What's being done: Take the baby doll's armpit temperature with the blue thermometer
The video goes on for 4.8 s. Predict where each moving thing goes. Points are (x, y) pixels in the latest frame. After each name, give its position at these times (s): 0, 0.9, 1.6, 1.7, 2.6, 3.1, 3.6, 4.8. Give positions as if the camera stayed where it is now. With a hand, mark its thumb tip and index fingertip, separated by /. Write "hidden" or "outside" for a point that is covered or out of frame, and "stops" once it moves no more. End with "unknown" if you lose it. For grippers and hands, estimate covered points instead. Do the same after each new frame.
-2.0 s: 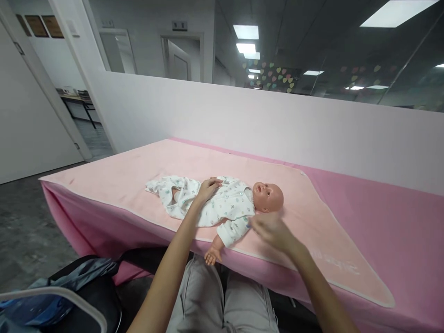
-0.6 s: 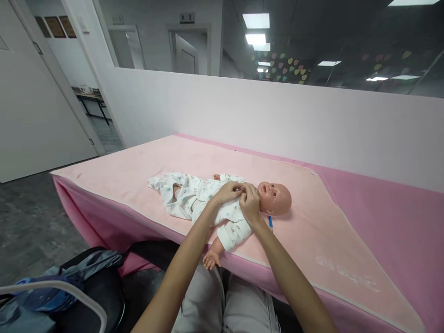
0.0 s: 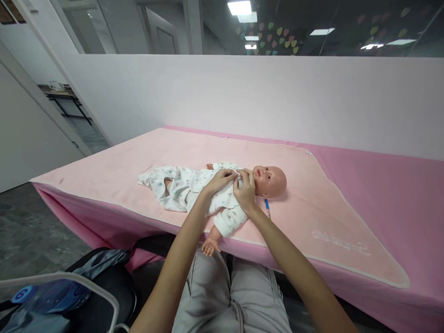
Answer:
left hand: (238, 174)/(239, 179) (239, 175)/(240, 177) (239, 176)/(240, 177) (238, 175)/(239, 177) (222, 184)/(221, 186) (220, 181)/(220, 184) (220, 183)/(219, 185) (205, 186)/(208, 188)
right hand: (239, 179)/(235, 171) (241, 180)/(237, 171) (242, 180)/(235, 174) (242, 180)/(235, 174) (224, 188)/(218, 184) (225, 184)/(219, 183) (223, 183)/(221, 179) (205, 190)/(207, 191)

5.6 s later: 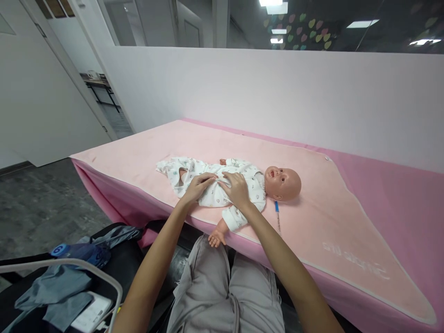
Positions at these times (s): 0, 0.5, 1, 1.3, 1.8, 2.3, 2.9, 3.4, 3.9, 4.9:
blue-tipped glass thermometer: (278, 217) (278, 217) (278, 217) (292, 217) (248, 164) hidden hidden hidden hidden hidden
left hand: (215, 179)/(219, 179) (220, 174)/(222, 175) (255, 179)/(257, 172) (248, 166)/(245, 169) (246, 163)/(244, 167) (238, 155)/(242, 153) (244, 162)/(237, 169) stops
right hand: (218, 181)/(220, 176) (221, 184)/(222, 182) (281, 232)/(285, 231) (304, 225)/(300, 225) (256, 168)/(253, 167) (252, 172)/(247, 171) (266, 173)/(259, 169) (287, 168)/(282, 168) (310, 166)/(300, 162) (296, 166)/(289, 166)

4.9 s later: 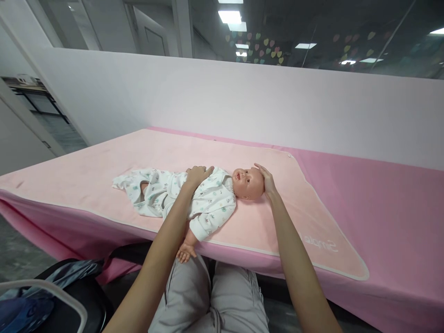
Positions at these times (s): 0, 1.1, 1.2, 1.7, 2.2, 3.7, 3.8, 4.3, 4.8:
left hand: (213, 168)/(207, 176) (212, 168)/(207, 176) (213, 168)/(207, 176) (213, 168)/(207, 176) (213, 168)/(207, 175) (213, 168)/(207, 175) (212, 168)/(207, 176) (212, 168)/(207, 173) (225, 184)/(230, 171)

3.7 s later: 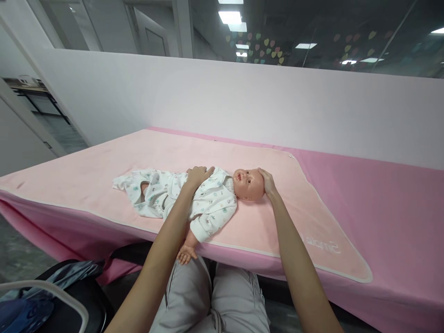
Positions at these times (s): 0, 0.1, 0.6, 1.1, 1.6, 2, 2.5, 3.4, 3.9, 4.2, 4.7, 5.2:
blue-tipped glass thermometer: hidden hidden hidden hidden hidden hidden (226, 154) (220, 160) stops
left hand: (213, 168)/(208, 176) (213, 168)/(208, 176) (213, 168)/(208, 173) (226, 184)/(231, 171) (215, 168)/(213, 165) (214, 167)/(213, 165) (212, 166)/(214, 162) (206, 162)/(202, 171) (206, 162)/(204, 171) (206, 161)/(204, 172) (208, 164)/(204, 171) (210, 168)/(206, 172)
right hand: (258, 169)/(255, 174) (258, 168)/(255, 174) (258, 169)/(256, 174) (258, 168)/(253, 173) (250, 165)/(247, 164) (218, 171)/(218, 174) (240, 147)/(243, 158) (234, 148)/(242, 163) (232, 146)/(238, 164) stops

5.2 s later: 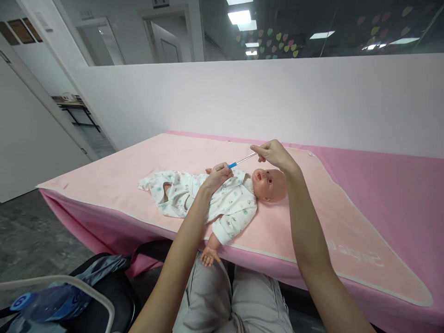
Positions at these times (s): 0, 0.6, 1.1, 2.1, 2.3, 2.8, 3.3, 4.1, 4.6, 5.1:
blue-tipped glass thermometer: (243, 159) (248, 162) (245, 161) hidden hidden hidden hidden hidden (283, 230) (283, 230)
left hand: (230, 168)/(225, 173) (238, 171)/(234, 173) (240, 174)/(239, 173) (236, 175)/(239, 174) (235, 174)/(237, 172) (236, 179)/(236, 176) (238, 181)/(239, 180) (238, 187)/(242, 178) stops
right hand: (251, 147)/(261, 161) (257, 151)/(262, 162) (256, 149)/(265, 162) (238, 184)/(237, 183) (239, 188)/(234, 187) (242, 188)/(235, 188) (242, 186)/(236, 184) stops

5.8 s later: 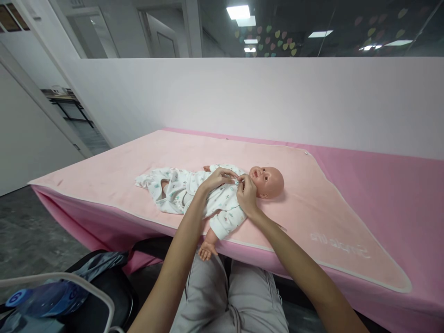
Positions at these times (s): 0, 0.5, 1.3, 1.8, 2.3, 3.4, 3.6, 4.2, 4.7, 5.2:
left hand: (235, 183)/(240, 178) (235, 182)/(241, 176) (236, 180)/(241, 175) (219, 190)/(222, 186) (221, 188)/(223, 185) (221, 188)/(224, 188) (219, 188)/(222, 185) (203, 198)/(208, 192) stops
right hand: (242, 183)/(237, 182) (242, 181)/(238, 179) (239, 183)/(235, 177) (223, 189)/(218, 187) (225, 186)/(221, 187) (227, 185)/(223, 185) (223, 189)/(221, 184) (210, 194)/(206, 193) stops

